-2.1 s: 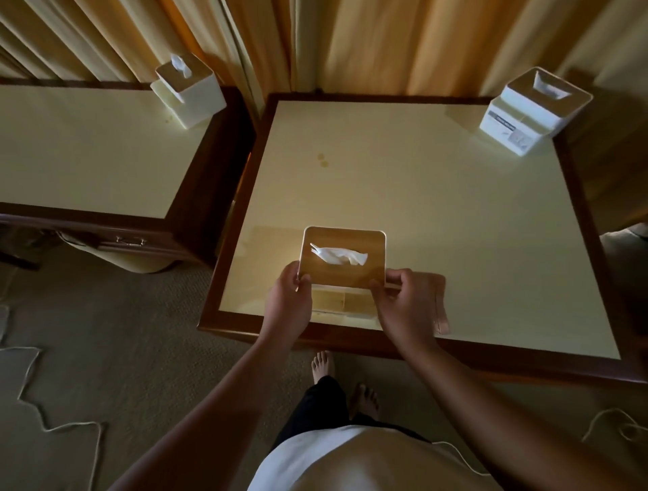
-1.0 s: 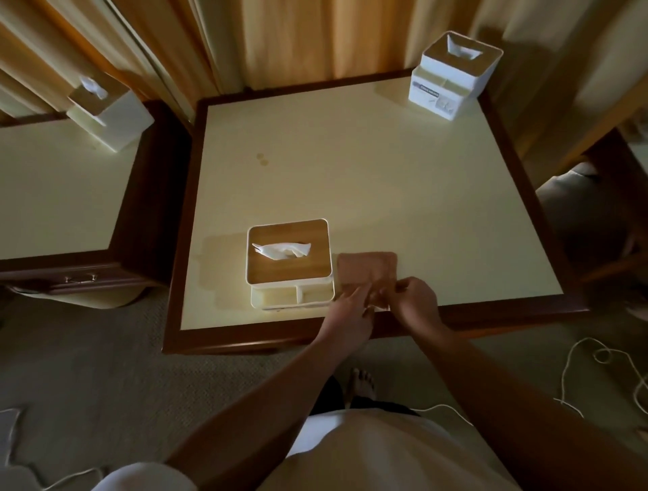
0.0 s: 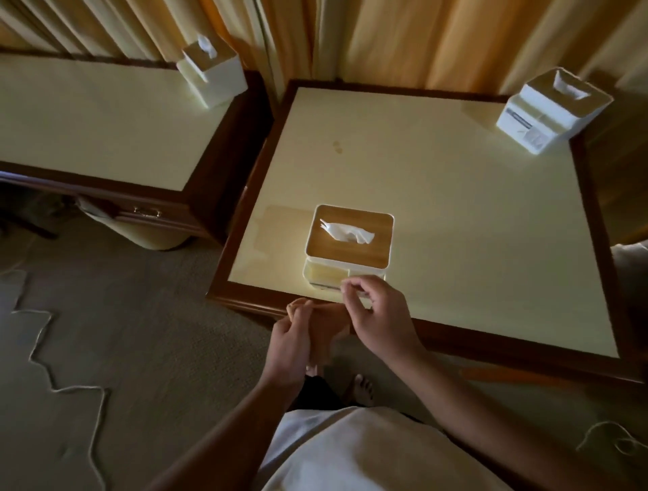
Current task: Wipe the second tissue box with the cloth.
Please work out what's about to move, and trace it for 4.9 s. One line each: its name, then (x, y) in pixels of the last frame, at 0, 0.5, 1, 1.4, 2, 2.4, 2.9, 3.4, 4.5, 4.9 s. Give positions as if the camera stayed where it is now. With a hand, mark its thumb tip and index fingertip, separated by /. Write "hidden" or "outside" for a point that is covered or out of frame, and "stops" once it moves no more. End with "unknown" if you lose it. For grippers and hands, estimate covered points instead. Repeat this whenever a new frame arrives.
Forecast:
small peach cloth: (322, 324) (229, 254) (241, 222) (259, 214) (239, 252) (234, 251) (232, 241) (253, 212) (199, 261) (201, 260)
left hand: (308, 302)/(327, 317) (269, 249)/(283, 260) (286, 231)/(317, 244) (292, 221)/(317, 225) (284, 260)/(306, 255) (283, 256)/(310, 267) (281, 245)/(310, 255) (288, 209)/(318, 225) (236, 260)/(253, 262) (256, 264)/(263, 267)
right hand: (346, 287)/(342, 287) (298, 270)/(322, 245) (309, 281)/(318, 241) (317, 286)/(320, 243) (316, 293)/(319, 242) (315, 292)/(316, 242) (310, 295)/(319, 243) (318, 294)/(319, 242) (327, 294)/(322, 271) (346, 300)/(336, 281)

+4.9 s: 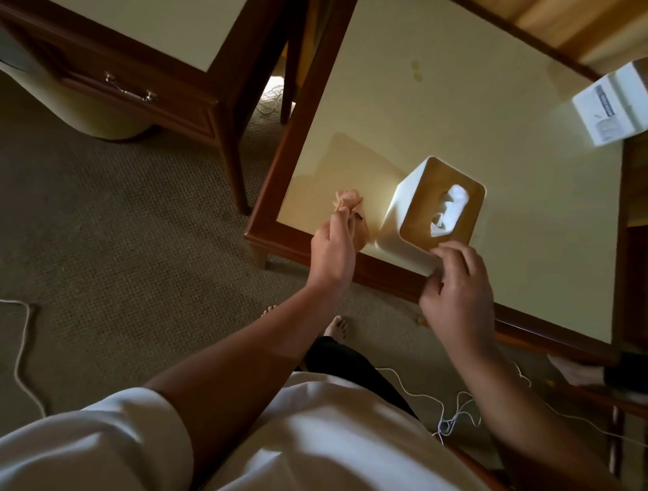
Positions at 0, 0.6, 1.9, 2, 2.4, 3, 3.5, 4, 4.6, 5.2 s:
white tissue box with wooden lid: (433, 213) (435, 218) (435, 220) (438, 221) (435, 220) (437, 222) (426, 219) (416, 227) (417, 233) (422, 232)
small peach cloth: (350, 214) (393, 170) (409, 160) (410, 175) (401, 172) (383, 196) (351, 246) (339, 228) (346, 239) (357, 243)
left hand: (346, 213)/(359, 220) (411, 166)/(407, 179) (418, 178)/(423, 194) (417, 198)/(423, 208) (423, 175)/(413, 185) (399, 186)/(404, 215) (335, 228)/(357, 230) (326, 214)/(339, 215) (343, 239)/(360, 248) (374, 240)/(391, 252)
right hand: (447, 275)/(441, 253) (411, 288)/(420, 245) (421, 294)/(418, 247) (420, 296)/(417, 246) (417, 299)/(416, 246) (412, 299)/(415, 248) (390, 256)/(413, 259) (433, 291)/(424, 260) (386, 291)/(403, 266) (385, 298)/(398, 252)

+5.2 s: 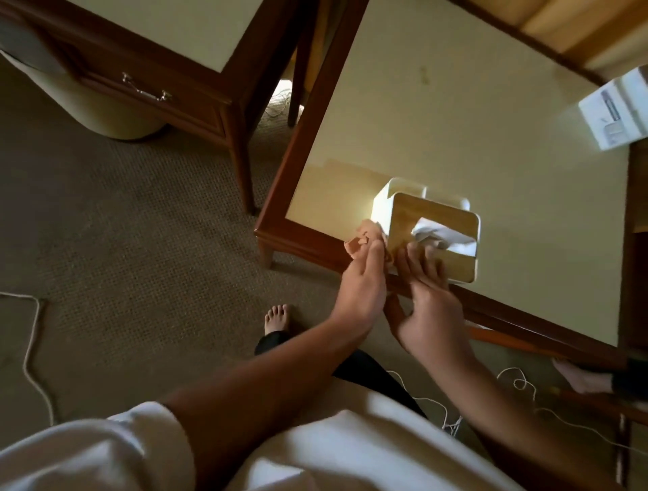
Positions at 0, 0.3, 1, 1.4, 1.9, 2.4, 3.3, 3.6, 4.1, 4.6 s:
white tissue box with wooden lid: (428, 230) (430, 232) (422, 232) (418, 225) (425, 233) (433, 233) (431, 237) (429, 238) (435, 240) (426, 245)
small peach cloth: (364, 239) (382, 179) (341, 240) (331, 236) (360, 244) (366, 238) (363, 266) (327, 276) (344, 218) (358, 243)
left hand: (381, 236)/(398, 249) (391, 174)/(393, 203) (320, 212)/(343, 224) (315, 217)/(339, 224) (369, 246)/(384, 262) (378, 240)/(395, 259) (362, 274)/(377, 288) (309, 258)/(331, 267) (351, 222)/(354, 224) (364, 246)/(370, 256)
right hand: (391, 295)/(405, 249) (393, 295)/(401, 250) (394, 258)/(405, 253) (438, 294)/(428, 272) (387, 295)/(410, 252) (398, 309)/(417, 250) (393, 308)/(412, 253) (397, 289)/(416, 258) (439, 294)/(441, 250) (409, 291)/(419, 259)

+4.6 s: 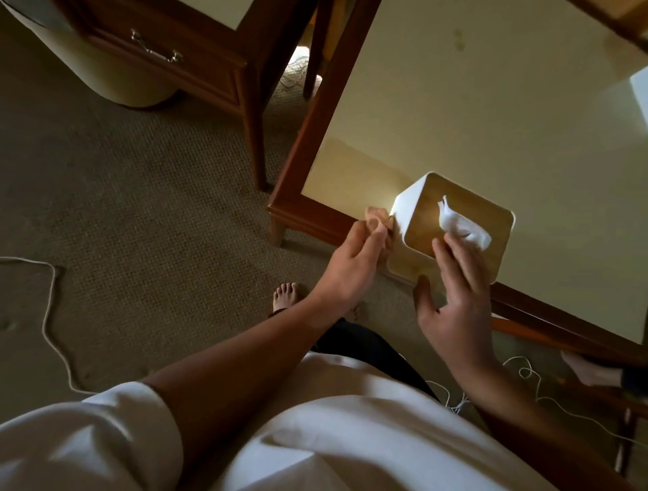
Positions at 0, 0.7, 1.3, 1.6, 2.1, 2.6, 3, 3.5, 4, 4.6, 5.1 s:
white tissue box with wooden lid: (452, 229) (447, 200) (429, 192) (438, 202) (449, 223) (451, 222) (454, 220) (457, 226) stops
small peach cloth: (379, 224) (364, 214) (396, 209) (389, 171) (413, 165) (418, 196) (417, 197) (413, 199) (406, 206) (424, 196) (453, 198)
left hand: (385, 227)/(391, 238) (349, 193)/(370, 204) (378, 182)/(394, 190) (412, 172)/(421, 187) (441, 174)/(447, 198) (456, 126)/(449, 175) (460, 123)/(446, 177) (462, 134)/(437, 185) (477, 155)/(429, 150) (485, 141)/(452, 185) (493, 163)/(463, 190)
right hand: (430, 277)/(443, 244) (420, 261)/(431, 202) (417, 259)/(424, 228) (407, 263)/(418, 229) (390, 279)/(424, 239) (380, 284)/(426, 235) (381, 287)/(429, 234) (382, 290)/(430, 236) (386, 288)/(433, 233) (383, 292)/(432, 234) (384, 295)/(434, 235)

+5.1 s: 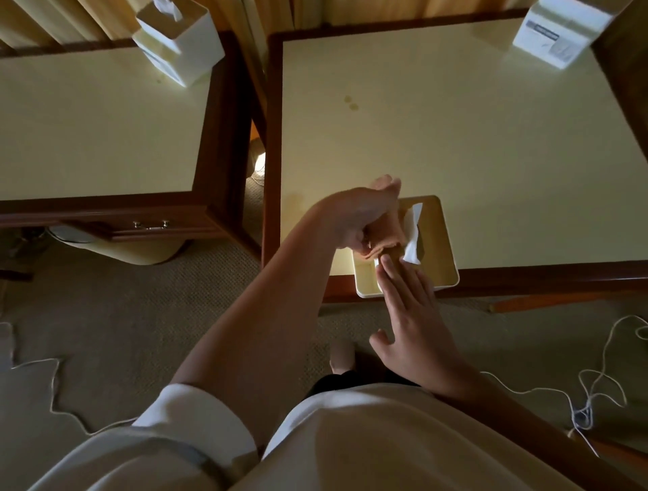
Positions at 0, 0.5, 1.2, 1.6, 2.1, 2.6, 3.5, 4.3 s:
small peach cloth: (385, 228) (370, 211) (363, 243) (359, 259) (365, 239) (315, 209) (325, 228) (358, 218)
left hand: (396, 189)/(390, 218) (355, 209)/(354, 218) (364, 240)/(361, 237) (356, 247)/(356, 260) (363, 243)/(361, 248) (313, 195)/(321, 199) (324, 233)/(304, 210) (359, 246)/(357, 248)
right hand: (376, 331)/(385, 264) (379, 329)/(386, 265) (379, 327)/(386, 264) (377, 331)/(386, 268) (377, 327)/(388, 266) (373, 325)/(386, 265) (374, 304)/(385, 266) (380, 320)/(385, 265)

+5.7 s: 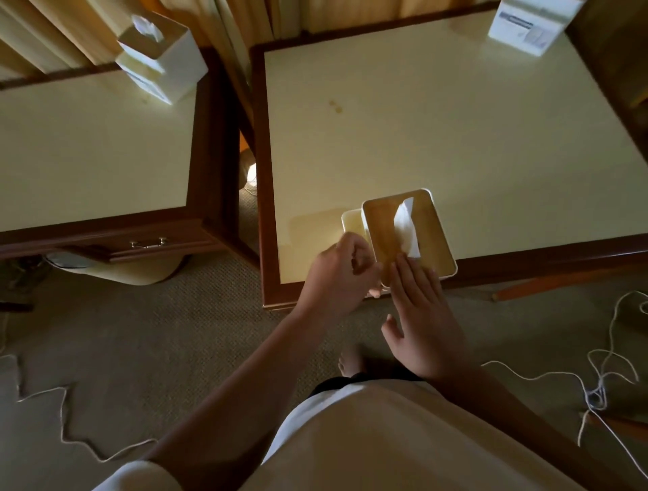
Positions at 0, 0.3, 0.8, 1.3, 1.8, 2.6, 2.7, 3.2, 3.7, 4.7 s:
white tissue box with wooden lid: (401, 241) (401, 241) (400, 240) (400, 238) (397, 239) (396, 237) (395, 237) (395, 236) (395, 234) (388, 236)
small peach cloth: (367, 269) (370, 275) (364, 274) (359, 272) (353, 270) (358, 266) (361, 261) (361, 262) (360, 262) (348, 300)
left hand: (376, 262)/(367, 254) (364, 273)/(363, 250) (371, 278)/(366, 279) (371, 281)/(365, 284) (347, 239)/(359, 252) (362, 267)/(360, 253) (361, 275)/(357, 269) (358, 293)/(360, 290) (362, 268)/(357, 269) (347, 306)/(343, 301)

